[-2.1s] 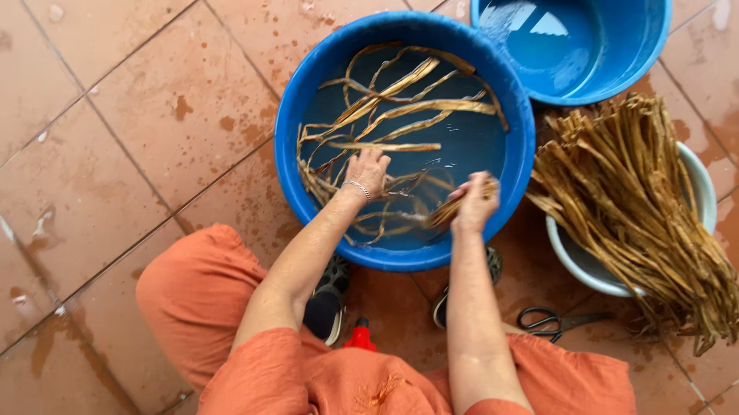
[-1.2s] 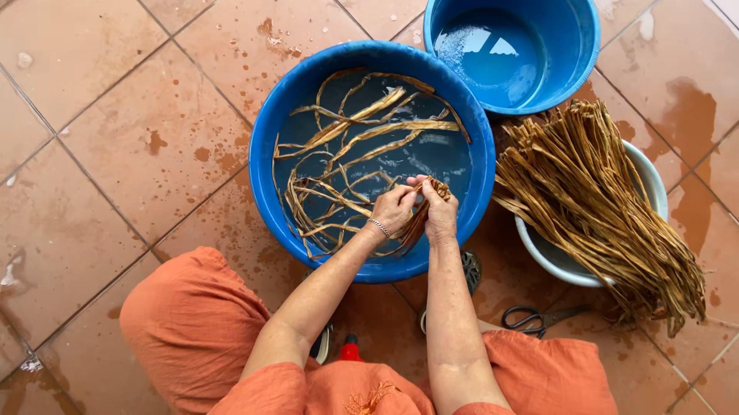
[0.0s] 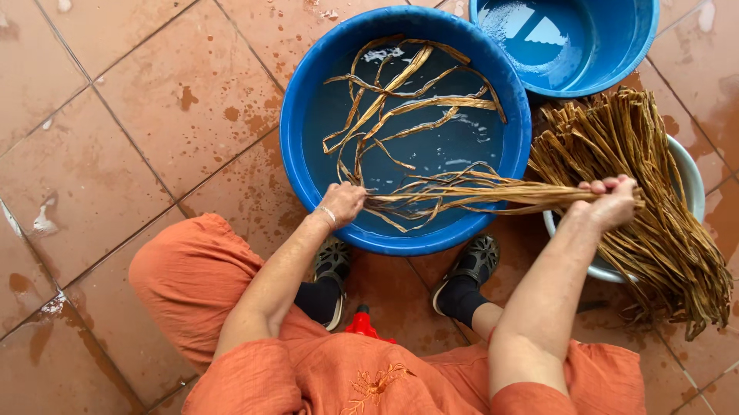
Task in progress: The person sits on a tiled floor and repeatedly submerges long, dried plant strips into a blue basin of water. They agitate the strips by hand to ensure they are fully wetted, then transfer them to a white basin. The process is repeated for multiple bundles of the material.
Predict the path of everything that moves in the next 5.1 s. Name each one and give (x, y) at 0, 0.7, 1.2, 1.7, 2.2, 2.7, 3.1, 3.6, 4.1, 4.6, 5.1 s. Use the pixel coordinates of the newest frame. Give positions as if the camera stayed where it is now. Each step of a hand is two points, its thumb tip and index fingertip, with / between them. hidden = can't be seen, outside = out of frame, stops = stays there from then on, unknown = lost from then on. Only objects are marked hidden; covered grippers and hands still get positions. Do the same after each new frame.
bundle of dried plant strips: (491, 193) (409, 223) (419, 215) (423, 208) (424, 205) (451, 200) (471, 200) (502, 199) (442, 195) (408, 221) (433, 204)
left hand: (362, 201)/(361, 199) (429, 144)/(422, 131) (401, 190)/(414, 184) (431, 170)/(429, 170) (438, 176)/(434, 177) (418, 206)/(413, 209) (395, 207)/(391, 207) (349, 191)/(348, 192) (347, 172)/(346, 165) (450, 121)/(448, 101) (435, 175)/(430, 184)
right hand: (624, 180)/(624, 181) (416, 175)/(421, 178) (443, 163)/(438, 163) (443, 160)/(445, 157) (458, 154)/(454, 156) (533, 168)/(537, 174) (574, 181)/(573, 184) (636, 200)/(637, 201) (529, 160)/(524, 164) (431, 172)/(431, 175) (457, 158)/(454, 153)

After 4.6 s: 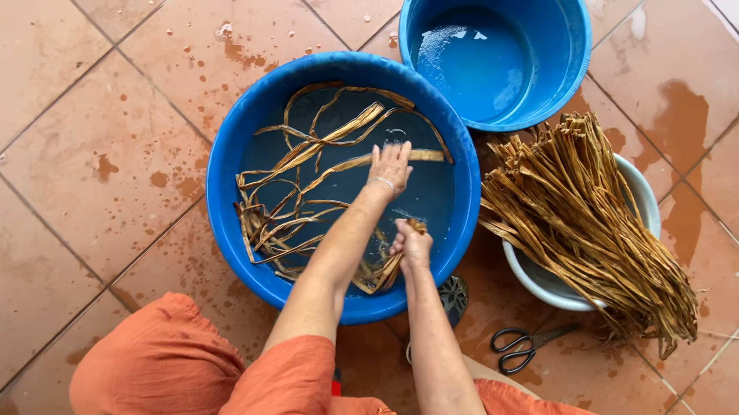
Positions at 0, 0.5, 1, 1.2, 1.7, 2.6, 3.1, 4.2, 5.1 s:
bundle of dried plant strips: (381, 274) (403, 259) (402, 271) (407, 256) (442, 258) (483, 246) (482, 250) (472, 240) (395, 272)
left hand: (411, 166)/(407, 146) (403, 226)/(399, 234) (412, 244)/(406, 238) (420, 250)/(414, 245) (406, 272)/(401, 270) (324, 232)/(330, 225) (337, 177)/(339, 175) (296, 206)/(295, 190) (382, 231)/(382, 228)
right hand: (398, 221)/(399, 223) (422, 214)/(418, 208) (421, 220)/(417, 218) (442, 216)/(437, 220) (559, 208)/(549, 212) (598, 199)/(591, 202) (569, 207)/(574, 207) (578, 196)/(569, 202) (404, 221)/(400, 214)

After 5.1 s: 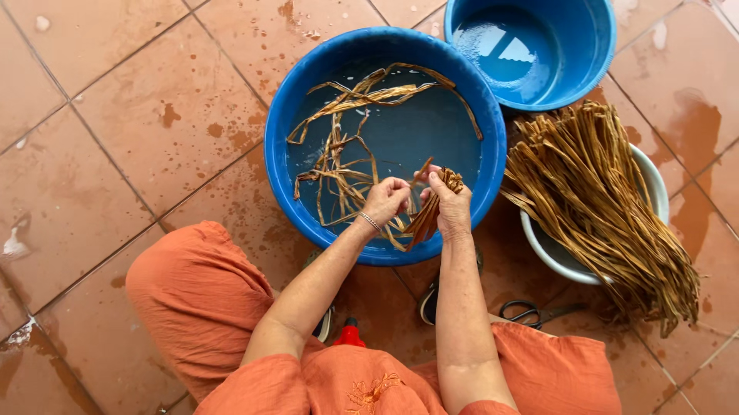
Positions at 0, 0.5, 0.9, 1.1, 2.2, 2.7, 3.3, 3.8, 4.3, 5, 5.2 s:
bundle of dried plant strips: (421, 221) (428, 224) (457, 215) (472, 216) (496, 198) (397, 228) (406, 225) (414, 227) (413, 207) (423, 208) (428, 206)
left hand: (409, 190)/(410, 190) (436, 181)/(437, 183) (433, 217)/(430, 218) (407, 218)/(405, 220) (387, 222)/(402, 200) (350, 149)/(338, 137) (386, 187)/(388, 185) (426, 186)/(427, 176) (442, 187)/(436, 183) (454, 209)/(444, 212) (454, 215)/(445, 215)
right hand: (434, 174)/(431, 169) (443, 176)/(440, 172) (540, 184)/(537, 187) (565, 191)/(566, 195) (612, 166)/(597, 173) (402, 188)/(406, 188) (422, 171)/(414, 169) (434, 175)/(437, 164) (452, 173)/(449, 174) (482, 182)/(480, 185) (505, 176)/(505, 181)

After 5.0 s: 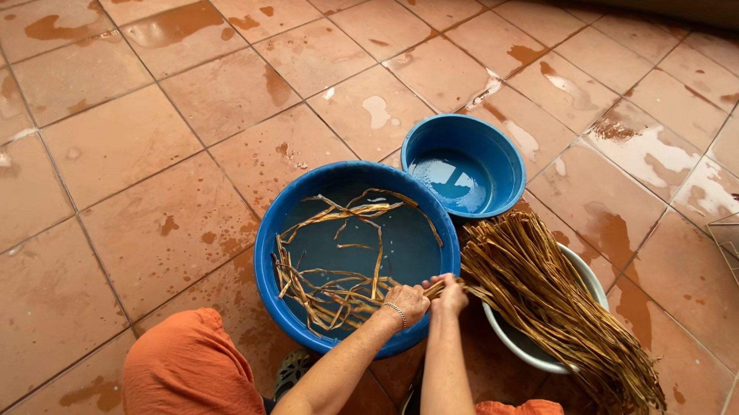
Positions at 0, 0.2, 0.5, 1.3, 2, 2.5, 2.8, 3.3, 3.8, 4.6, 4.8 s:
bundle of dried plant strips: (398, 300) (404, 298) (429, 287) (412, 295) (372, 321) (393, 309) (390, 307) (418, 284) (458, 276) (400, 306) (387, 313)
left hand: (426, 300)/(418, 303) (427, 305)/(419, 306) (397, 302)/(393, 303) (347, 300)/(354, 276) (414, 238)/(429, 223) (412, 275)/(411, 271) (408, 268)/(413, 264) (402, 288)/(398, 290) (362, 292)/(362, 293) (380, 238)/(388, 233) (384, 243)/(390, 239)
right hand: (450, 274)/(449, 278) (470, 269)/(470, 273) (507, 271)/(508, 271) (454, 256)/(456, 260) (410, 280)/(409, 285) (425, 271)/(424, 267) (417, 262)/(414, 259) (478, 247)/(472, 251) (548, 241)/(543, 243) (433, 262)/(440, 259) (419, 268)/(430, 262)

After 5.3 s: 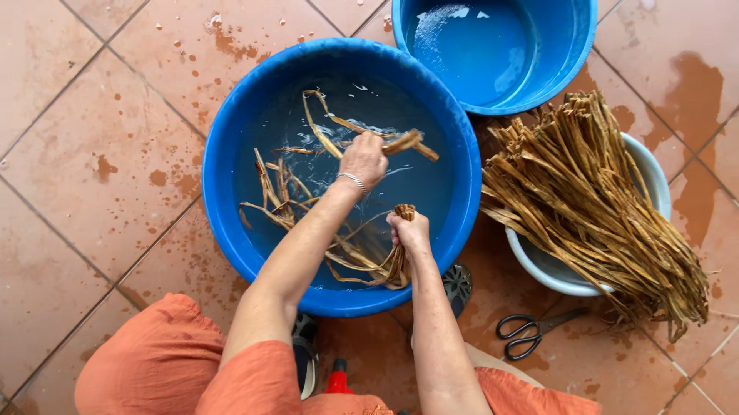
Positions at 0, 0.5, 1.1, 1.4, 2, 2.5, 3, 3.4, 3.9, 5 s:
bundle of dried plant strips: (375, 267) (378, 252) (383, 269) (371, 260) (371, 245) (399, 236) (450, 229) (455, 231) (480, 230) (364, 247)
left hand: (381, 156)/(378, 149) (389, 207)/(392, 199) (403, 223)/(401, 213) (402, 222)/(397, 213) (421, 231)/(409, 217) (459, 241)/(448, 237) (450, 252)/(444, 249) (423, 263)/(420, 260) (341, 244)/(338, 247) (370, 181)/(370, 178)
right hand: (390, 217)/(391, 218) (422, 203)/(422, 201) (413, 219)/(408, 209) (407, 216)/(401, 212) (435, 196)/(431, 200) (499, 180)/(496, 188) (533, 188)/(537, 193) (566, 191)/(571, 191) (607, 209)/(619, 209) (411, 216)/(407, 219)

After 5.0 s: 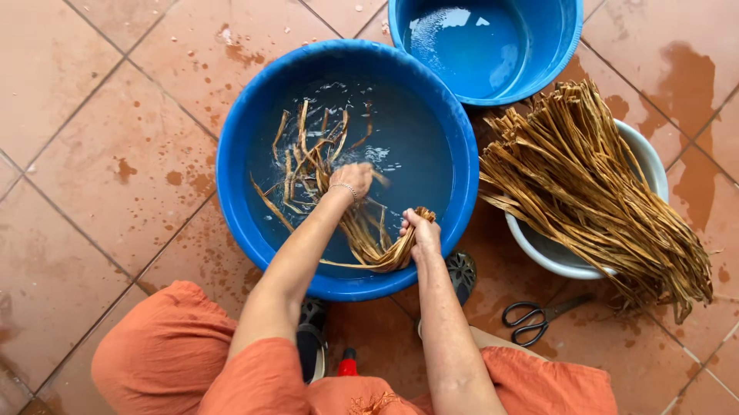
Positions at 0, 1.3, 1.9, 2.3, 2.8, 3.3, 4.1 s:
bundle of dried plant strips: (364, 240) (458, 206) (432, 215) (473, 155) (394, 184) (361, 215) (391, 177)
left hand: (368, 175)/(367, 173) (368, 231)/(365, 230) (441, 243)/(405, 152) (369, 180)/(368, 163) (335, 204)/(339, 174) (340, 230)/(347, 199) (430, 171)/(420, 148)
right hand: (408, 207)/(405, 210) (570, 145)/(573, 147) (469, 137)/(471, 140) outside/(657, 91) (487, 136)/(483, 148) (407, 187)/(415, 181) (420, 91)/(411, 101)

